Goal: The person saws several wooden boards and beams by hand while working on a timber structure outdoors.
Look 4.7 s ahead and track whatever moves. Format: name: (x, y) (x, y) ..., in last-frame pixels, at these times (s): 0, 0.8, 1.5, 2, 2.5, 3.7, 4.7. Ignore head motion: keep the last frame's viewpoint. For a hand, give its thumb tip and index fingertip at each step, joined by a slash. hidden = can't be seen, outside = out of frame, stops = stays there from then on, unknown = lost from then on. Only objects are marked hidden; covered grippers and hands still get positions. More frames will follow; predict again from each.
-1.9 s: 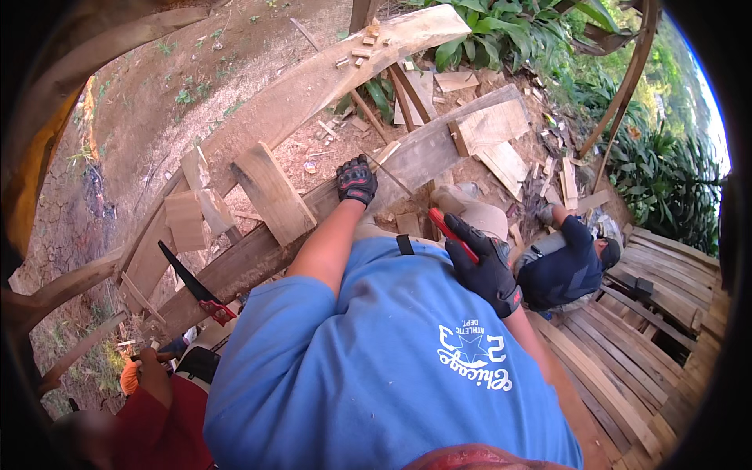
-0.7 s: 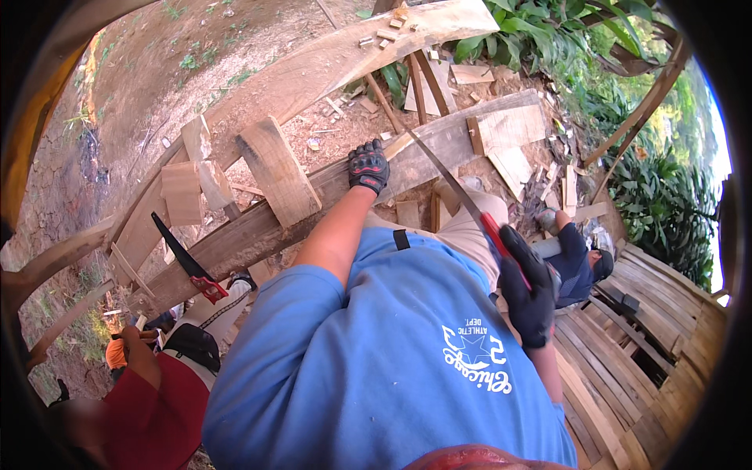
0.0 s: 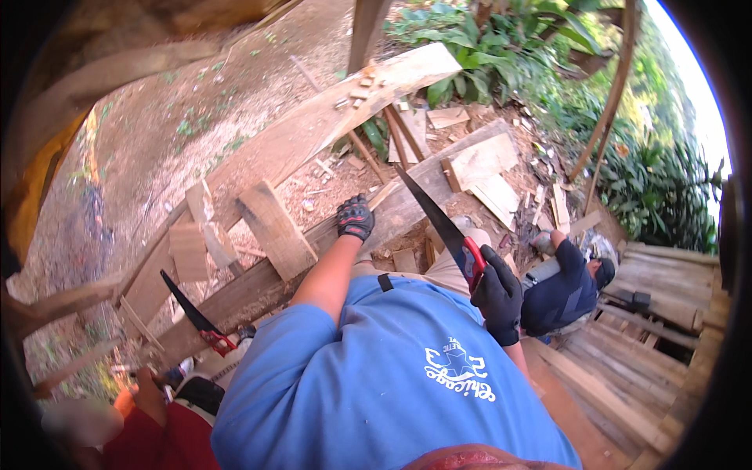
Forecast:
blue-bladed hand saw with red handle: (444, 226) (410, 191) (388, 164) (383, 168) (411, 185) stops
small pale wooden block: (383, 194) (330, 216) (382, 199) (361, 207) (364, 207) (469, 293) hidden
left hand: (368, 207)/(361, 198) (337, 223)/(323, 213) (384, 206)/(381, 198) (364, 213)/(360, 206) (362, 210)/(367, 208) (342, 242)/(331, 234) (325, 251)/(315, 247)
right hand: (484, 267)/(480, 250) (398, 249)/(398, 231) (358, 225)/(361, 216) (347, 225)/(350, 219) (399, 225)/(382, 230) (466, 296)/(463, 296) (441, 319)/(442, 312)

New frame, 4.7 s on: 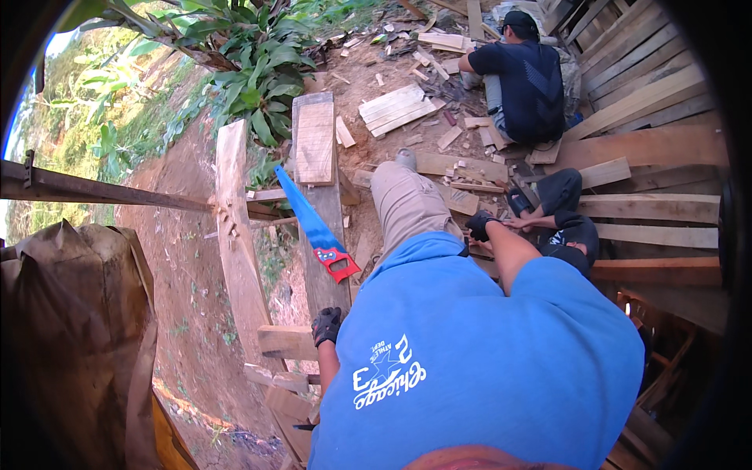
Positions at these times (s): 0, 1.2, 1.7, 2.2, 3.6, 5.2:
left hand: (339, 312)/(335, 316) (343, 302)/(341, 301) (355, 305)/(348, 302) (349, 297)/(349, 299) (330, 287)/(316, 290) (314, 322)/(326, 333)
right hand: (475, 239)/(472, 232) (474, 213)/(472, 209) (464, 194)/(466, 191) (469, 190)/(473, 186) (425, 123)/(415, 132) (339, 186)/(346, 185)

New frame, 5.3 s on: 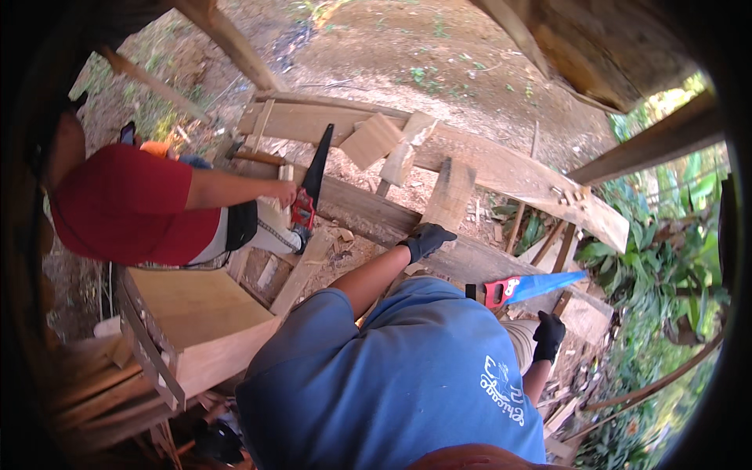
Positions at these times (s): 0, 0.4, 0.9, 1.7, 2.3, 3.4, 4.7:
blue-bladed hand saw with red handle: (531, 286) (531, 286) (531, 286) (531, 286) (537, 283) (535, 285) (564, 295)
left hand: (453, 238)/(437, 246) (418, 240)/(412, 252) (424, 233)/(411, 235) (446, 251)/(428, 213) (446, 253)/(427, 213) (463, 236)/(426, 198) (451, 207)/(426, 192)
right hand: (540, 318)/(542, 321) (502, 296)/(513, 301) (496, 296)/(507, 293) (498, 288)/(510, 287) (500, 287)/(511, 285) (477, 299)/(501, 271) (548, 320)/(567, 297)

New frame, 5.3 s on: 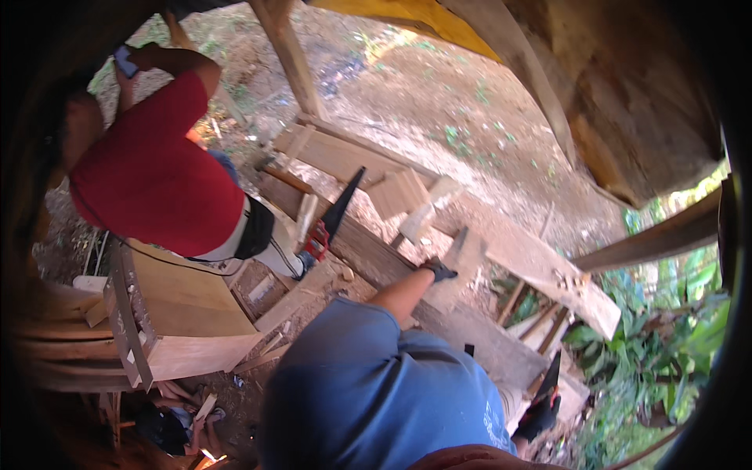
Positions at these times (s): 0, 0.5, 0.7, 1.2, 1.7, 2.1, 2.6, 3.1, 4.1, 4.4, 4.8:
blue-bladed hand saw with red handle: (549, 387) (547, 397) (540, 407) (541, 423) (528, 395) (523, 378) (531, 376) (534, 358) (521, 380) (520, 381) (528, 359)
short wide wooden board: (456, 269) (459, 273) (460, 274) (519, 358) (514, 353) (512, 348) (508, 347) (514, 357) stops
left hand: (461, 276)/(440, 261) (468, 255)/(448, 259) (473, 252)/(448, 257) (523, 359)/(518, 331) (498, 354)/(516, 322) (479, 357)/(509, 320) (490, 349)/(502, 320) (487, 362)/(499, 343) (495, 359)/(503, 338) stops
right hand: (550, 396)/(558, 391) (543, 426)/(549, 423) (533, 436)/(540, 432) (518, 455)/(530, 452) (506, 430)/(517, 425) (509, 404)/(523, 398) (524, 410)/(533, 403) (528, 389)/(537, 382) (502, 416)/(514, 408) (503, 416)/(514, 409) (512, 399)/(525, 392)

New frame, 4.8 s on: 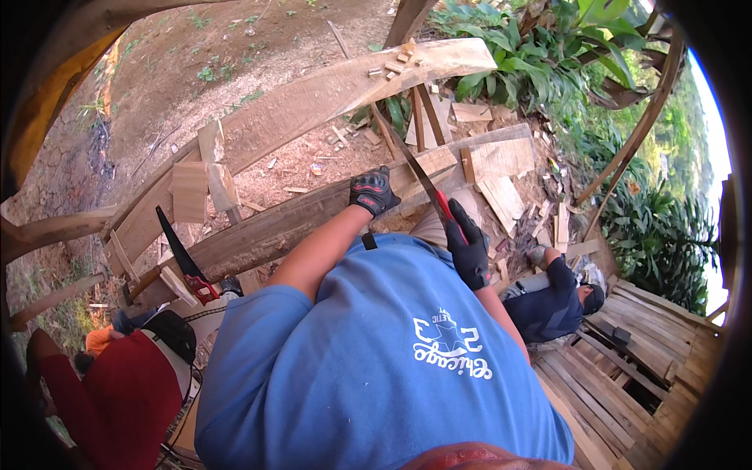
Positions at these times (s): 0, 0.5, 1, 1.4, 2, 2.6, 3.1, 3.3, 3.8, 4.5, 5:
blue-bladed hand saw with red handle: (419, 175) (420, 174) (438, 191) (443, 200) (449, 194) (459, 209) (440, 185) (455, 205) (439, 179) (444, 188) (438, 176)
short wide wooden board: (409, 175) (399, 175) (413, 171) (414, 172) (419, 179) (427, 190) stops
left hand: (398, 199)/(384, 176) (395, 194)/(374, 172) (398, 198)/(385, 173) (406, 196)/(390, 170) (420, 199)/(399, 173) (425, 210)/(406, 184) stops
right hand: (449, 222)/(453, 201) (447, 217)/(451, 195) (466, 238)/(467, 218) (466, 250)/(469, 228) (474, 236)/(473, 214) (487, 257)/(488, 238) (463, 221)/(464, 206) (483, 246)/(483, 228) (464, 218)/(464, 201) (472, 234)/(471, 215) (460, 214)/(461, 198)

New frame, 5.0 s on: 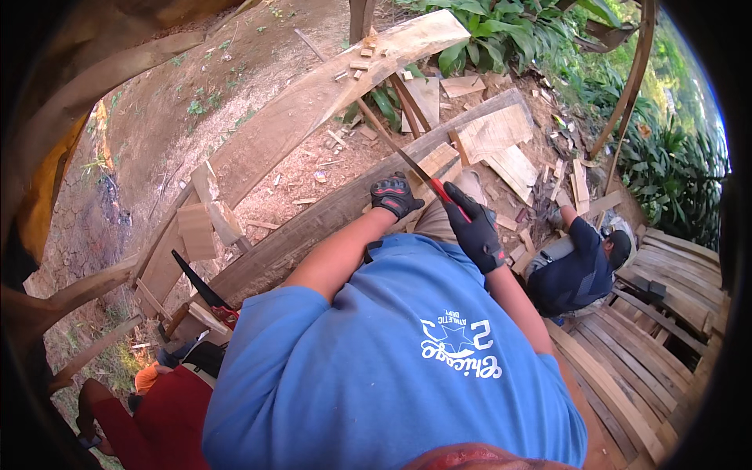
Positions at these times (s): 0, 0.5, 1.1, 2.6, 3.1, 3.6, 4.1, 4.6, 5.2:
blue-bladed hand saw with red handle: (419, 172) (412, 161) (409, 159) (430, 182) (422, 181) (457, 211) (446, 188) (422, 161) (439, 171)
short wide wooden board: (419, 179) (418, 178) (417, 178) (421, 179) (413, 186) (417, 183) (424, 181) (421, 156) (429, 168)
left hand: (422, 205)/(398, 180) (420, 203)/(399, 179) (421, 202)/(397, 180) (423, 205)/(400, 180) (418, 201)/(390, 184) (419, 202)/(395, 182) (426, 207)/(405, 184) (414, 183)/(399, 163) (419, 187)/(405, 168)
right hand: (450, 206)/(449, 188) (439, 188)/(437, 173) (442, 189)/(440, 173) (457, 218)/(455, 197) (451, 209)/(448, 189) (493, 264)/(490, 241) (479, 220)/(477, 200) (440, 195)/(439, 173) (460, 208)/(460, 188)

